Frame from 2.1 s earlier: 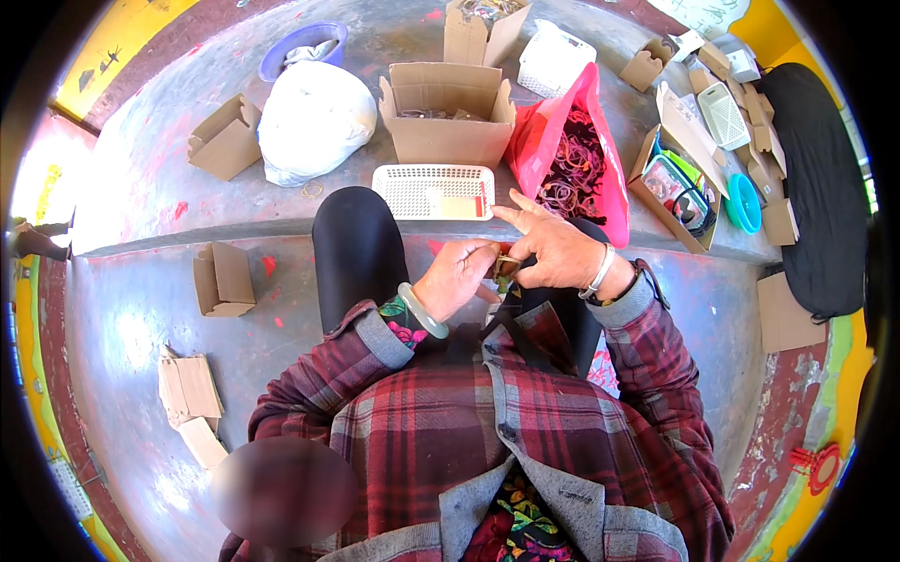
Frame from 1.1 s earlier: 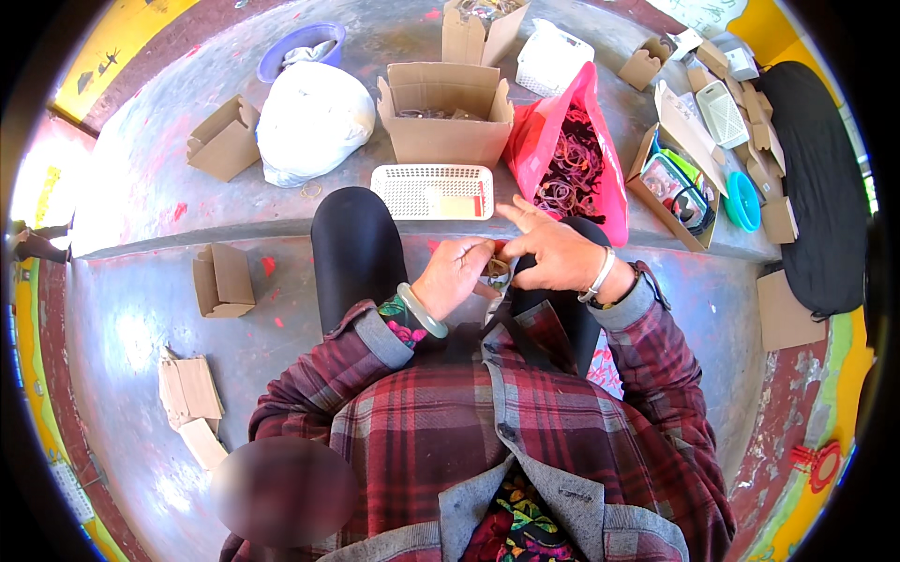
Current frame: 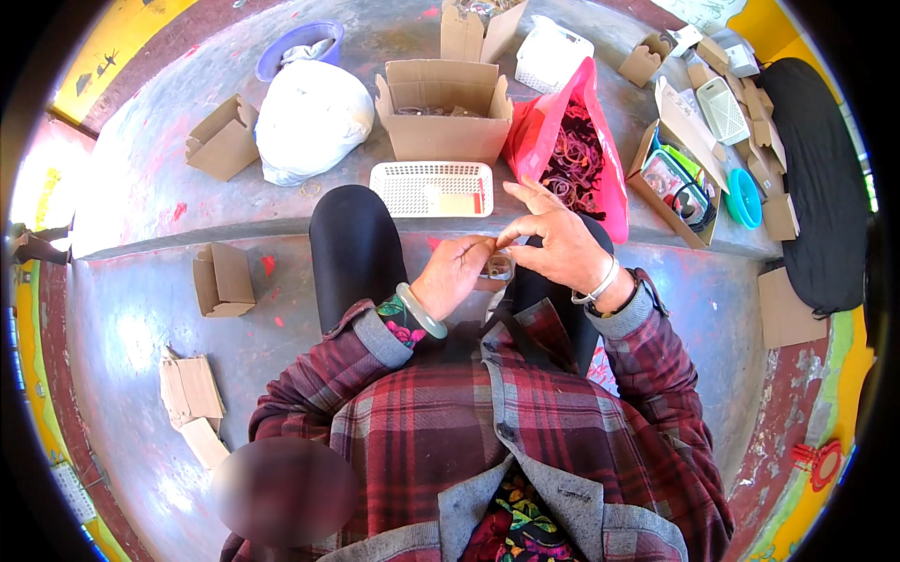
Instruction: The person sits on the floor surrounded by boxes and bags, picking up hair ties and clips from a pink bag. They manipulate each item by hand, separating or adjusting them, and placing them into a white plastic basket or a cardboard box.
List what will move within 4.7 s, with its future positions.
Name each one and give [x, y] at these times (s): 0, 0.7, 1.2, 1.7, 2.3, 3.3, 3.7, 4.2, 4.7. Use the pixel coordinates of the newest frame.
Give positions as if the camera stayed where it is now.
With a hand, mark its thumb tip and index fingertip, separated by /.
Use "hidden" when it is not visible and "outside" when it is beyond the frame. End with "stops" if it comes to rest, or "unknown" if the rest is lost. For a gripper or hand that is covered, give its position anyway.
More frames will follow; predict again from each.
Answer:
small clear packet of hair ties: [498, 267] [498, 271] [496, 270] [496, 268] [492, 281] [468, 222] [461, 223] stops
left hand: [488, 243]/[508, 250] [495, 245]/[511, 254] [488, 238]/[508, 246] [489, 241]/[508, 246] [498, 247]/[510, 256] [451, 212]/[464, 207] [448, 208]/[462, 197] [455, 212]/[465, 196] [457, 216]/[466, 200]
right hand: [517, 254]/[506, 244] [514, 287]/[506, 275] [511, 266]/[500, 257] [513, 268]/[504, 261] [502, 285]/[503, 283] [498, 249]/[478, 226] [487, 256]/[469, 225] [484, 254]/[466, 224] [480, 261]/[465, 230]

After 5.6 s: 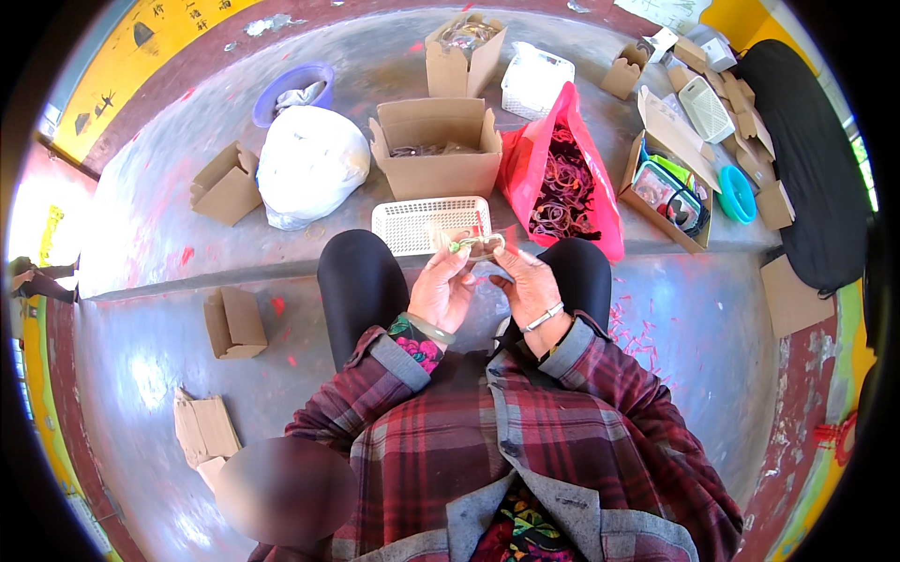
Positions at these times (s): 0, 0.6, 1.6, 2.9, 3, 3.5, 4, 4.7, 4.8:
small clear packet of hair ties: [478, 247] [499, 267] [496, 278] [497, 285] [497, 285] [499, 283] [501, 282] [490, 298] [489, 299]
left hand: [462, 253]/[465, 233] [491, 266]/[498, 250] [481, 261]/[493, 253] [481, 266]/[492, 259] [480, 265]/[493, 260] [478, 265]/[492, 259] [477, 263]/[493, 255] [488, 269]/[501, 259] [489, 271]/[502, 261]
right hand: [501, 250]/[497, 245] [506, 260]/[502, 253] [506, 262]/[501, 263] [509, 265]/[505, 262] [511, 263]/[507, 265] [515, 256]/[513, 262] [519, 255]/[513, 264] [498, 272]/[496, 265] [500, 272]/[498, 265]

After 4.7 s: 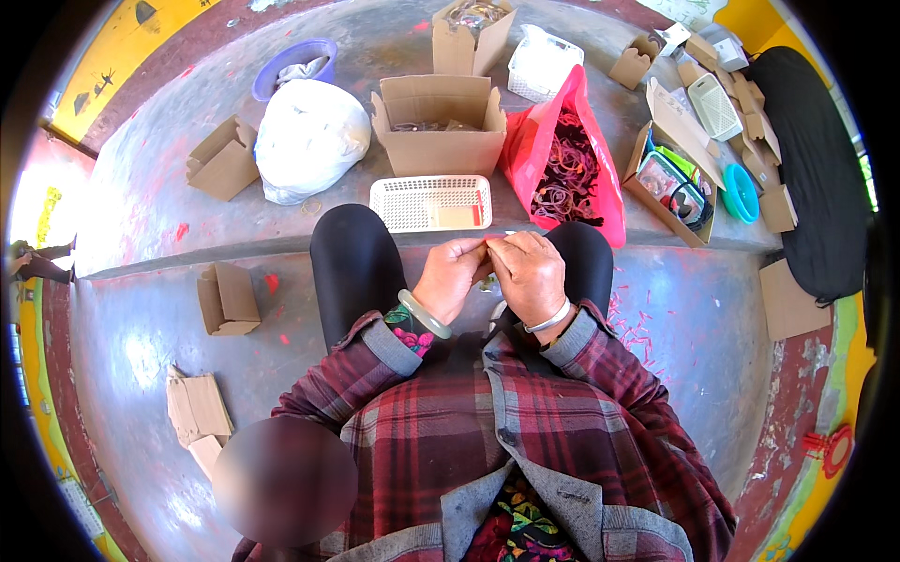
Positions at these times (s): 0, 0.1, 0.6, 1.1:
small clear packet of hair ties: [488, 278] [487, 279] [492, 245] hidden

